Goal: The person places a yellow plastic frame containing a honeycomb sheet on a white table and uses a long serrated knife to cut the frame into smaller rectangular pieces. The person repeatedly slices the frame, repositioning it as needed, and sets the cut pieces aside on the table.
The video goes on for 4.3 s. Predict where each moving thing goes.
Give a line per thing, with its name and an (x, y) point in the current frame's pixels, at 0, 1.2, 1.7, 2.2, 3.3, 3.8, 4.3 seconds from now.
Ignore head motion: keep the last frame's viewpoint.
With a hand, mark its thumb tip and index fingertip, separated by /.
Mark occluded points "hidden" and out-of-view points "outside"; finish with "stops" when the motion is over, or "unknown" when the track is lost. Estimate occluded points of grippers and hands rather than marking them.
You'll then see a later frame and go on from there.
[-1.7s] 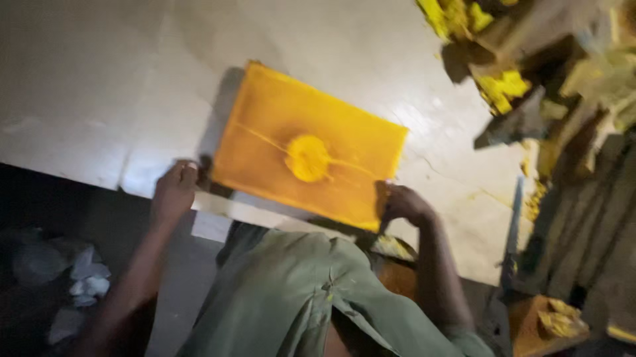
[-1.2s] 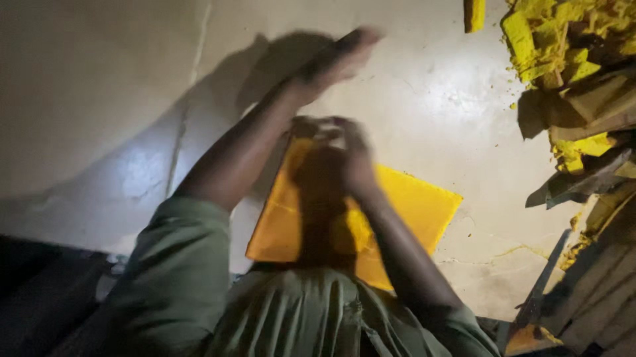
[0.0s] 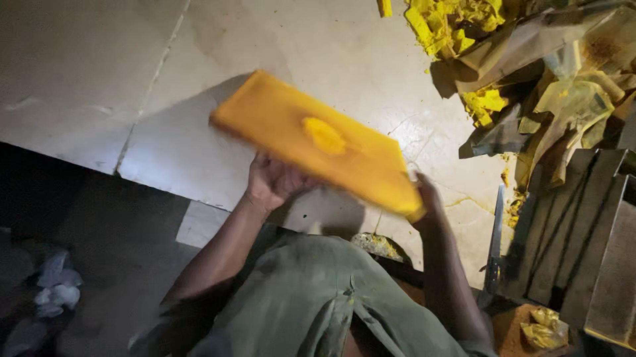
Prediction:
large golden sponge cake slab: (320, 142) (324, 87) (329, 69) (332, 80) (289, 142) (306, 143) (308, 144)
long serrated knife: (495, 243) (495, 243) (495, 243) (495, 243) (481, 236) (344, 149) (324, 127)
left hand: (262, 144)/(297, 135) (353, 259)/(363, 231) (206, 65)/(181, 37) (323, 40)/(319, 21) (267, 210)/(262, 172) (232, 190)/(231, 139) (224, 189)/(235, 137)
right hand: (410, 170)/(392, 173) (324, 242)/(327, 215) (369, 122)/(398, 99) (395, 70)/(400, 69) (471, 260)/(497, 250) (325, 189)/(336, 180) (301, 162)/(315, 155)

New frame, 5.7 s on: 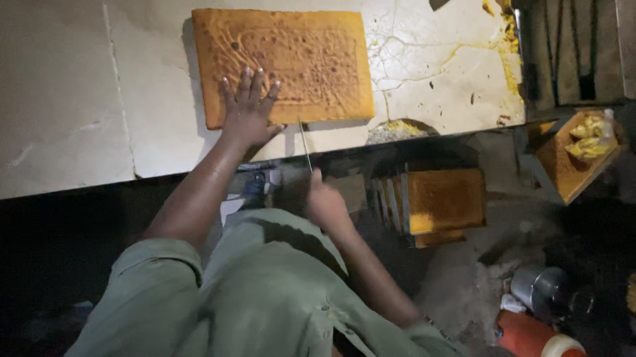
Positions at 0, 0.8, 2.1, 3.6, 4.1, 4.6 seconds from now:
large golden sponge cake slab: (283, 67) (285, 72) (283, 68) (283, 68) (283, 69) (311, 64)
long serrated knife: (307, 157) (241, 18) (274, 117) (342, 108) (340, 110) (433, 169)
left hand: (287, 128)/(281, 79) (235, 138)/(223, 96) (243, 132)/(219, 83) (326, 134)/(324, 88) (307, 127)/(303, 95) (272, 77)/(255, 42)
right hand: (309, 187)/(317, 162) (233, 86)/(260, 63) (285, 170)/(294, 153) (337, 139)/(343, 122) (339, 149)/(346, 133) (394, 194)/(415, 192)

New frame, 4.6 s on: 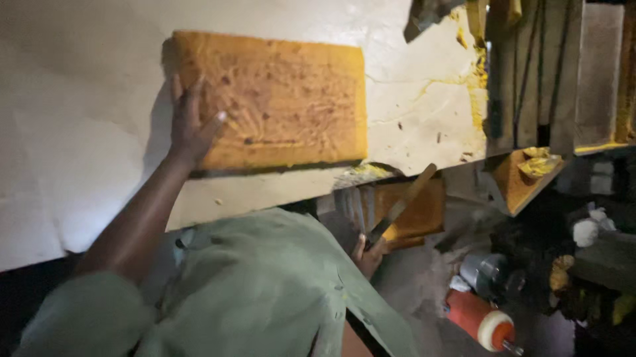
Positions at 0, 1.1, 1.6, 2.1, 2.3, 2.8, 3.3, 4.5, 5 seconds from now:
large golden sponge cake slab: (273, 102) (408, 65) (408, 65) (408, 65) (423, 85) (433, 94) stops
long serrated knife: (397, 210) (121, 140) outside (365, 139) (405, 138) (307, 127) (288, 178) (328, 186) (296, 162)
rectangular sponge cake piece: hidden hidden hidden hidden hidden (222, 171) (216, 181) (216, 182) (207, 126)
short yellow cake trimming: hidden hidden hidden hidden hidden hidden hidden (298, 111) (308, 80)
left hand: (229, 118)/(206, 77) (147, 199)/(113, 194) (113, 114)/(71, 90) (314, 49)/(319, 22) (377, 67)/(380, 39) (202, 171)/(168, 150) (283, 173)/(271, 147) (291, 173)/(292, 148) (219, 79)/(199, 46)
right hand: (359, 229)/(380, 227) (177, 126)/(166, 122) outside (350, 157)/(360, 157) (379, 163)/(386, 160) (310, 178)/(307, 171) (300, 227)/(302, 205) (320, 234)/(330, 221) (302, 213)/(310, 201)

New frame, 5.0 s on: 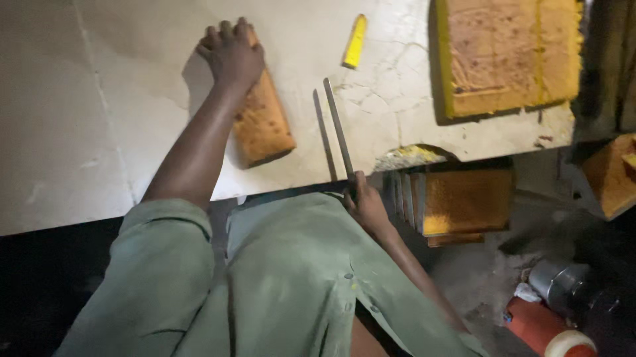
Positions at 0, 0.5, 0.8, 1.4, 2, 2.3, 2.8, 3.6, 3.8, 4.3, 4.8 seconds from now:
long serrated knife: (341, 139) (257, 36) (270, 69) (278, 115) (298, 137) (304, 141) outside (346, 126) (343, 150) (335, 118) (337, 115)
rectangular sponge cake piece: (254, 99) (254, 95) (252, 97) (254, 108) (255, 104) (216, 45) outside (278, 153) stops
short yellow cake trimming: (355, 42) (355, 42) (355, 42) (355, 42) (355, 42) (355, 42) outside hidden hidden hidden hidden
left hand: (266, 51)/(249, 18) (266, 59)/(249, 23) (267, 62)/(250, 24) (274, 115)/(259, 83) (288, 133)/(277, 100) (240, 108)/(246, 90) outside (316, 172)/(319, 126) (326, 165)/(321, 123) (336, 145)/(327, 121) (333, 144)/(326, 118)
right hand: (344, 192)/(353, 180) (261, 86)/(275, 66) (278, 116)/(281, 94) (296, 162)/(298, 138) (312, 188)/(319, 170) (329, 185)/(336, 169) outside/(410, 1) (366, 181)/(368, 163) (356, 204)/(360, 186) (345, 182)/(355, 158) (338, 181)/(351, 154)

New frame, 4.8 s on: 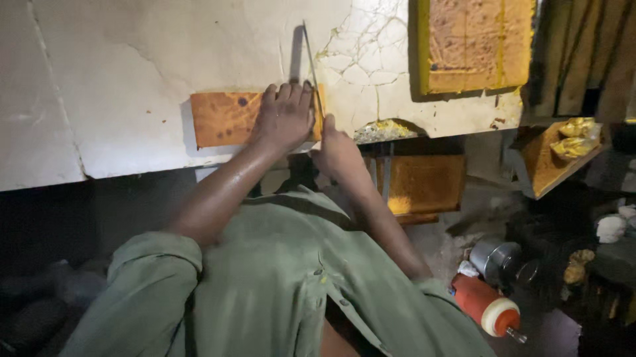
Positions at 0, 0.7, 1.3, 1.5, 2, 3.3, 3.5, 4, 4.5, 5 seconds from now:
long serrated knife: (315, 84) (306, 77) (304, 76) (314, 134) (297, 79) (292, 87) (309, 149) (293, 113) (279, 76) (285, 96)
left hand: (313, 112)/(306, 83) (308, 110)/(298, 75) (303, 110)/(294, 74) (303, 113)/(294, 80) (298, 110)/(289, 75) (291, 109)/(281, 75) (291, 113)/(281, 81) (285, 111)/(275, 78) (281, 109)/(270, 74) (279, 110)/(267, 75)
right hand: (313, 154)/(327, 126) (306, 157)/(323, 125) (304, 149)/(320, 117) (320, 192)/(328, 164) (301, 158)/(314, 127) (291, 162)/(307, 129) (305, 215)/(320, 175) (295, 185)/(312, 148) (282, 155)/(295, 122) (284, 164)/(300, 126)

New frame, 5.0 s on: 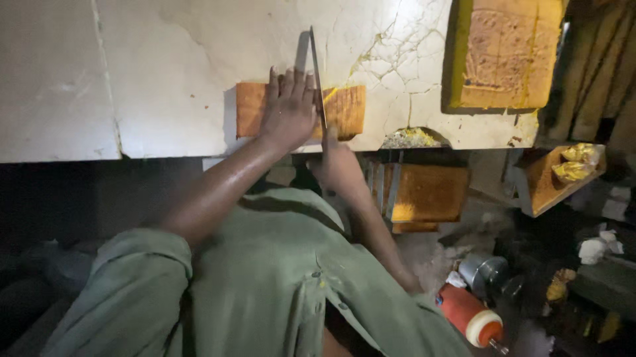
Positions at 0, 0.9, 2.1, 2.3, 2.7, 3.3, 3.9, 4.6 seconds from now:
long serrated knife: (320, 94) (314, 130) (301, 95) (306, 146) (291, 77) (297, 92) (292, 96) (285, 83)
left hand: (315, 108)/(309, 73) (306, 110)/(299, 75) (297, 106)/(290, 71) (298, 109)/(288, 75) (288, 95)/(283, 63) (289, 104)/(280, 69) (287, 109)/(278, 71) (279, 107)/(270, 70)
right hand: (311, 162)/(330, 125) (302, 197)/(327, 157) (294, 171)/(312, 140) (301, 197)/(316, 165) (278, 142)/(291, 112) (287, 154)/(306, 115) (285, 169)/(304, 131) (280, 157)/(296, 124)

